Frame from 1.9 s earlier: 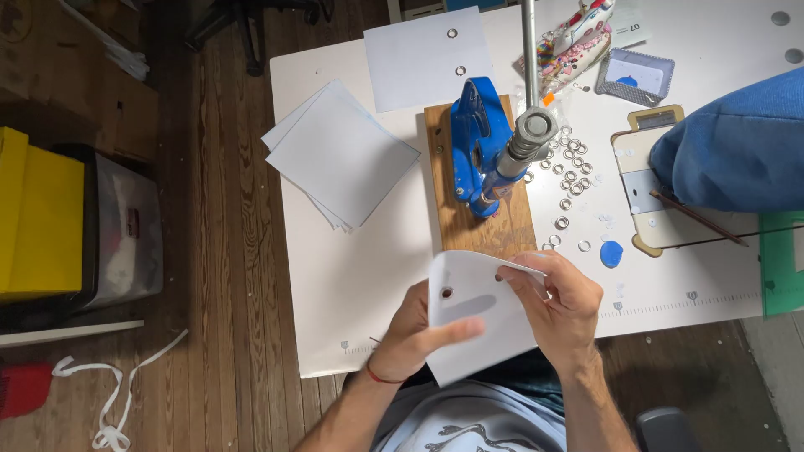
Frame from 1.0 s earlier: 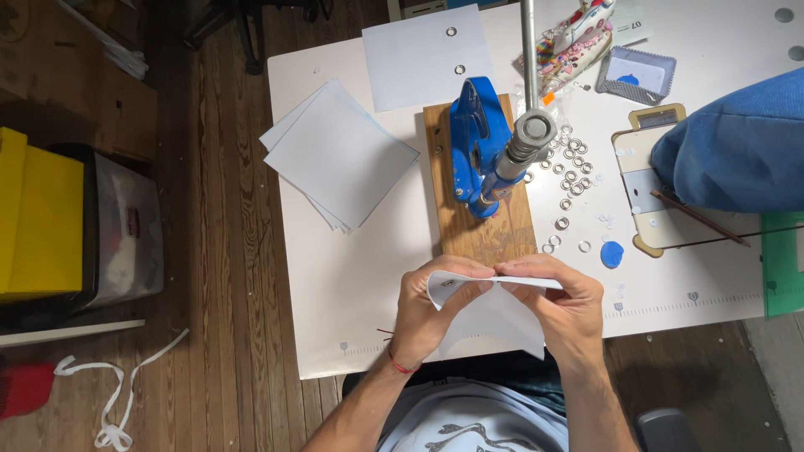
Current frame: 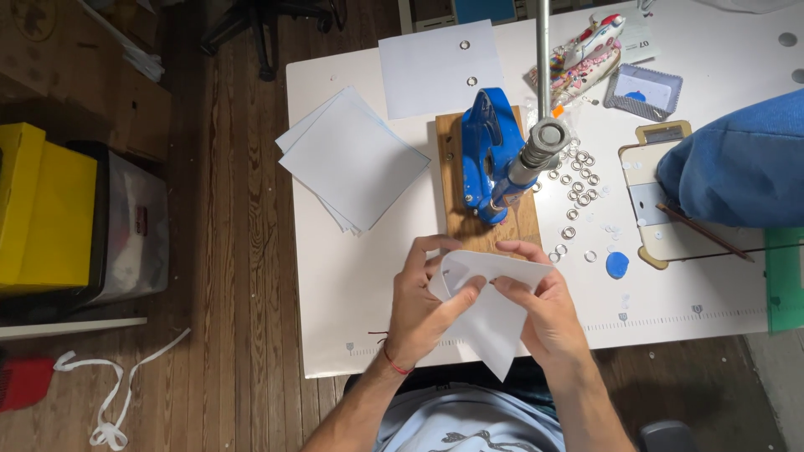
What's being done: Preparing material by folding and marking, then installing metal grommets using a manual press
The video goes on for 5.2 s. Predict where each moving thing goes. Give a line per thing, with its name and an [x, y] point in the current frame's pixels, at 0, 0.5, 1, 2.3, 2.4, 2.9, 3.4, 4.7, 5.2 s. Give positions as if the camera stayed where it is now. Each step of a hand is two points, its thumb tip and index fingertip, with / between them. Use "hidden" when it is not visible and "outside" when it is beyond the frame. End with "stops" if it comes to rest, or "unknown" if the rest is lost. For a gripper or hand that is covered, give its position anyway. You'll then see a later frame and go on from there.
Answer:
white sheet with metal grommets: [490, 305] [489, 299] [489, 313] [482, 241] [484, 241] [490, 240] stops
left hand: [482, 283]/[459, 250] [490, 285]/[463, 252] [491, 285]/[463, 265] [489, 202]/[463, 161] [488, 197]/[464, 160] [500, 190]/[485, 179] [497, 224]/[505, 205] stops
right hand: [498, 282]/[504, 242] [504, 271]/[504, 260] [506, 289]/[509, 268] [509, 197]/[540, 170] [499, 191]/[524, 162] [515, 171]/[533, 148] [517, 175]/[532, 150] [587, 364]/[578, 342] [511, 194]/[516, 193]

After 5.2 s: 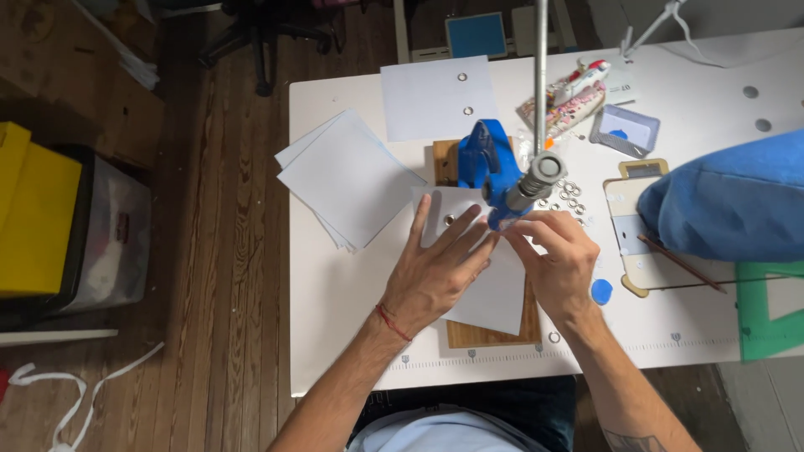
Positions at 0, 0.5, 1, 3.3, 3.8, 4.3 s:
white sheet with metal grommets: [484, 270] [480, 271] [482, 268] hidden hidden [498, 258]
left hand: [493, 258]/[498, 236] [467, 256]/[490, 230] [471, 251]/[488, 234] unknown
right hand: [502, 225]/[507, 225] [498, 238]/[498, 237] [504, 244]/[498, 241] unknown

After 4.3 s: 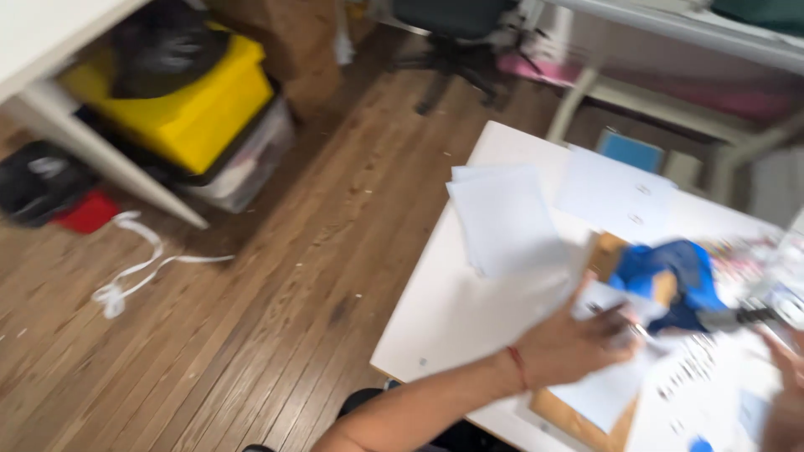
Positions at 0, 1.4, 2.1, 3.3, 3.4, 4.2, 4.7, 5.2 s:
white sheet with metal grommets: [609, 358] [522, 356] [477, 337] [615, 129] [648, 148] [609, 198] stops
plain white sheet: [507, 222] [507, 222] [507, 222] [507, 222] [507, 222] [507, 222] [508, 240] [506, 231]
left hand: [608, 348]/[629, 342] [489, 334]/[493, 310] [431, 308]/[439, 287] [622, 147]/[588, 122] [635, 157]/[602, 134] [524, 252]/[527, 213] [503, 306]/[494, 264] [480, 267]/[476, 266]
right hand: [759, 332]/[758, 325] [558, 376]/[573, 347] [626, 439]/[616, 433] outside outside [639, 430]/[641, 413] [641, 434]/[644, 421] [640, 433]/[646, 419]

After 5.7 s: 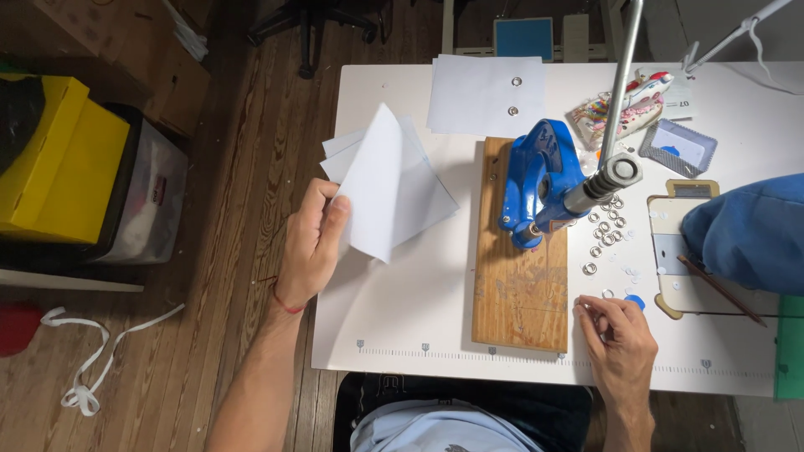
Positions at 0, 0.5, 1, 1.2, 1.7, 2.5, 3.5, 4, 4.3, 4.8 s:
plain white sheet: [374, 186] [433, 270] [437, 294] [403, 296] [354, 308] [378, 292] [343, 353] [323, 391] [335, 384] [325, 367]
left hand: [341, 202]/[340, 216] [365, 252]/[374, 266] [374, 288]/[368, 239] [361, 281]/[342, 221] [329, 296]/[308, 249] [363, 287]/[358, 281] [328, 349]/[326, 335] [312, 389]/[310, 374] [320, 373]/[322, 368] [311, 353]/[316, 353]
right hand: [580, 313]/[582, 298] [517, 327]/[525, 271] [488, 314]/[514, 259] [458, 304]/[476, 251] [410, 334]/[401, 329] [411, 278]/[429, 279] [385, 303]/[392, 295] [348, 342]/[364, 324] [369, 327]/[369, 314] [383, 324]/[373, 321]

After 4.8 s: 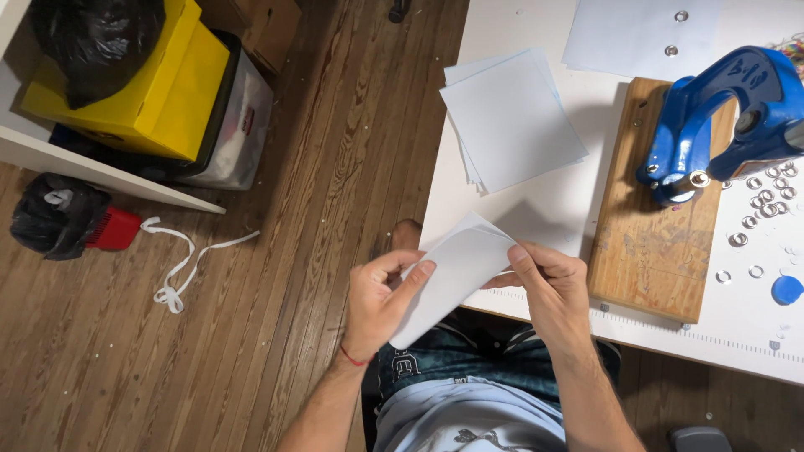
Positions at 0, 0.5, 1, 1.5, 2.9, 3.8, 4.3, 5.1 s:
plain white sheet: [450, 274] [437, 250] [432, 235] [435, 232] [440, 231] stops
left hand: [431, 261]/[432, 264] [424, 232]/[429, 233] [456, 238]/[468, 235] [448, 265]/[464, 264] [448, 265]/[465, 266] [447, 267]/[459, 271] [451, 265]/[459, 270] [461, 269]/[461, 271]
right hand: [507, 246]/[492, 243] [475, 272]/[478, 265] [493, 263]/[500, 260] [491, 265]/[502, 259] [497, 261]/[497, 260] [496, 264]/[498, 265] stops

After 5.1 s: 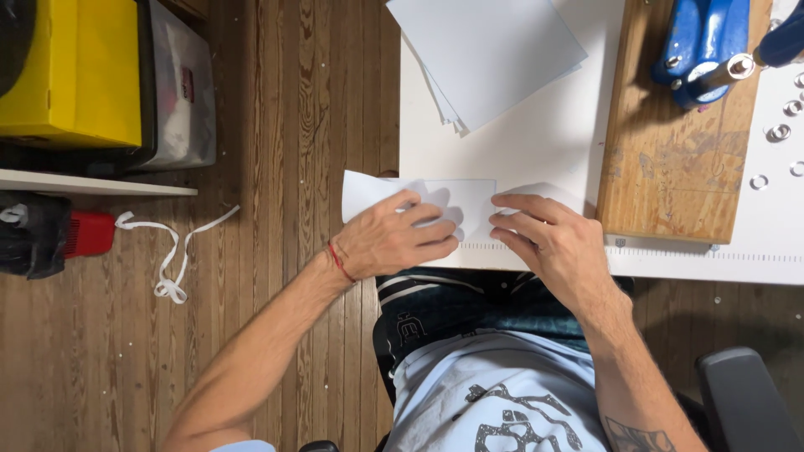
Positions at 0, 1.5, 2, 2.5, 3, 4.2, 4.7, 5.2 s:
plain white sheet: [421, 205] [434, 194] [465, 171] [494, 154] stops
brown pencil: hidden hidden [490, 269] [490, 263] [543, 211] [537, 199] [544, 228] [546, 225]
left hand: [449, 242]/[450, 241] [439, 234]/[436, 239] [431, 212]/[439, 221] [468, 230]/[448, 196] stops

